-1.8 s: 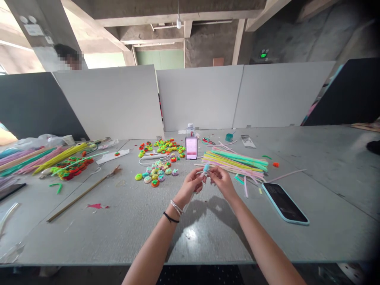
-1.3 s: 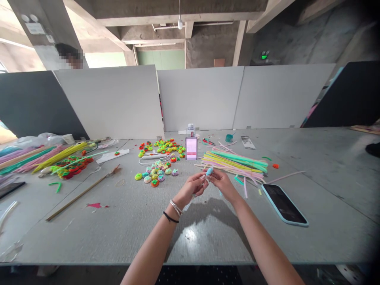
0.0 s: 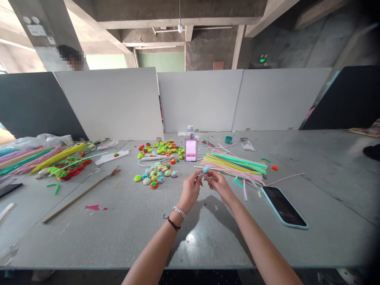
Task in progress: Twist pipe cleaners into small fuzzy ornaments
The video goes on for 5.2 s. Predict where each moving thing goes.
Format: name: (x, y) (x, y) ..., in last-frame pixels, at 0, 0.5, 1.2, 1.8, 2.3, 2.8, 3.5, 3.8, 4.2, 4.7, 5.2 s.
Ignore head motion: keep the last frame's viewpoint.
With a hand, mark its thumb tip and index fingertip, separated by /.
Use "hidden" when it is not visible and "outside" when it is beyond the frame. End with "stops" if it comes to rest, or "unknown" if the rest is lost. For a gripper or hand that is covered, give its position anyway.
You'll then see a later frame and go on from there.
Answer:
left hand: (201, 177)/(204, 171) (201, 176)/(203, 172) (203, 177)/(206, 174) (204, 178)/(207, 181) (202, 180)/(205, 173) (200, 177)/(203, 173) (203, 175)/(205, 173) (200, 176)/(202, 174) (201, 174)/(199, 174) (200, 176)/(200, 175) (201, 174)/(196, 174)

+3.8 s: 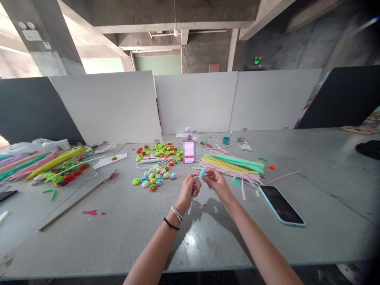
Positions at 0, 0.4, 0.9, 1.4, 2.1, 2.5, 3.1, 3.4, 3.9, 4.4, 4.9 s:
left hand: (199, 178)/(200, 176) (199, 175)/(198, 175) (198, 178)/(199, 176) (199, 175)/(195, 176) (201, 181)/(202, 171) (202, 182)/(204, 175) (201, 182)/(203, 175) (202, 182)/(204, 175) (198, 179)/(200, 170) (200, 177)/(203, 170) (200, 180)/(198, 183)

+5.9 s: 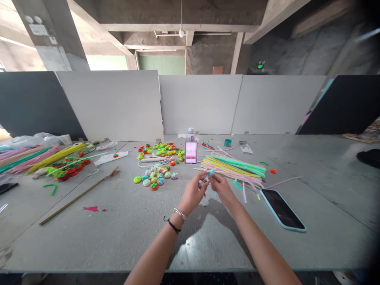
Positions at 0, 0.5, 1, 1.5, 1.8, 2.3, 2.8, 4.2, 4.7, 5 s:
left hand: (207, 183)/(208, 173) (200, 179)/(203, 172) (203, 178)/(206, 174) (204, 178)/(206, 182) (204, 177)/(206, 184) (203, 185)/(207, 176) (201, 182)/(206, 175) (204, 183)/(206, 181) stops

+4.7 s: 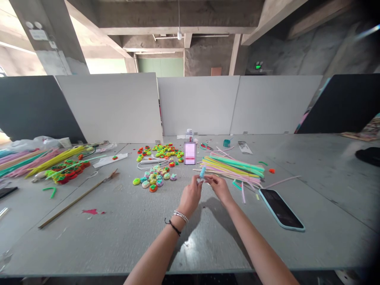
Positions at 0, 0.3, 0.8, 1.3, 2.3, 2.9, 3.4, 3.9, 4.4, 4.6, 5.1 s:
left hand: (201, 183)/(201, 179) (201, 181)/(203, 179) (201, 179)/(203, 186) (203, 186)/(201, 195) (200, 183)/(204, 174) (202, 178)/(205, 176) (202, 179)/(202, 185) (202, 177)/(201, 184) (202, 178)/(202, 187) stops

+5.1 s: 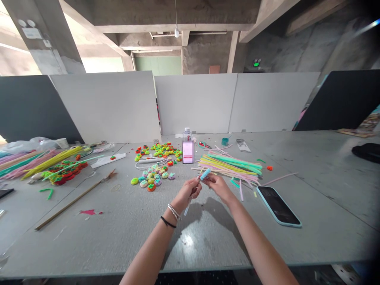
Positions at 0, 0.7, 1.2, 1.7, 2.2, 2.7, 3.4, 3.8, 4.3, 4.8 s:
left hand: (200, 179)/(199, 187) (201, 184)/(205, 177) (199, 181)/(201, 175) (199, 178)/(202, 176) (199, 178)/(201, 185) (199, 178)/(200, 182) (200, 179)/(202, 175) (199, 177)/(202, 180) stops

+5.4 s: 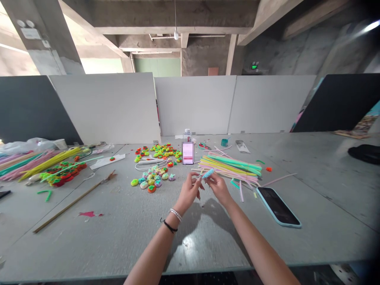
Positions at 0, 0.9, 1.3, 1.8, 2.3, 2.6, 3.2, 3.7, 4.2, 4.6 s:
left hand: (201, 180)/(200, 177) (203, 182)/(207, 178) (204, 182)/(209, 179) (206, 182)/(211, 185) (204, 179)/(208, 184) (200, 176)/(205, 188) (206, 180)/(203, 192) (207, 186)/(207, 191) (202, 184)/(202, 186) (201, 184)/(200, 187)
right hand: (204, 178)/(201, 178) (205, 177)/(207, 178) (205, 179)/(207, 178) (204, 182)/(205, 178) (208, 178)/(203, 176) (207, 178)/(204, 178) (206, 181)/(204, 181) (208, 184)/(204, 183) (213, 173)/(207, 170) (210, 173)/(207, 173)

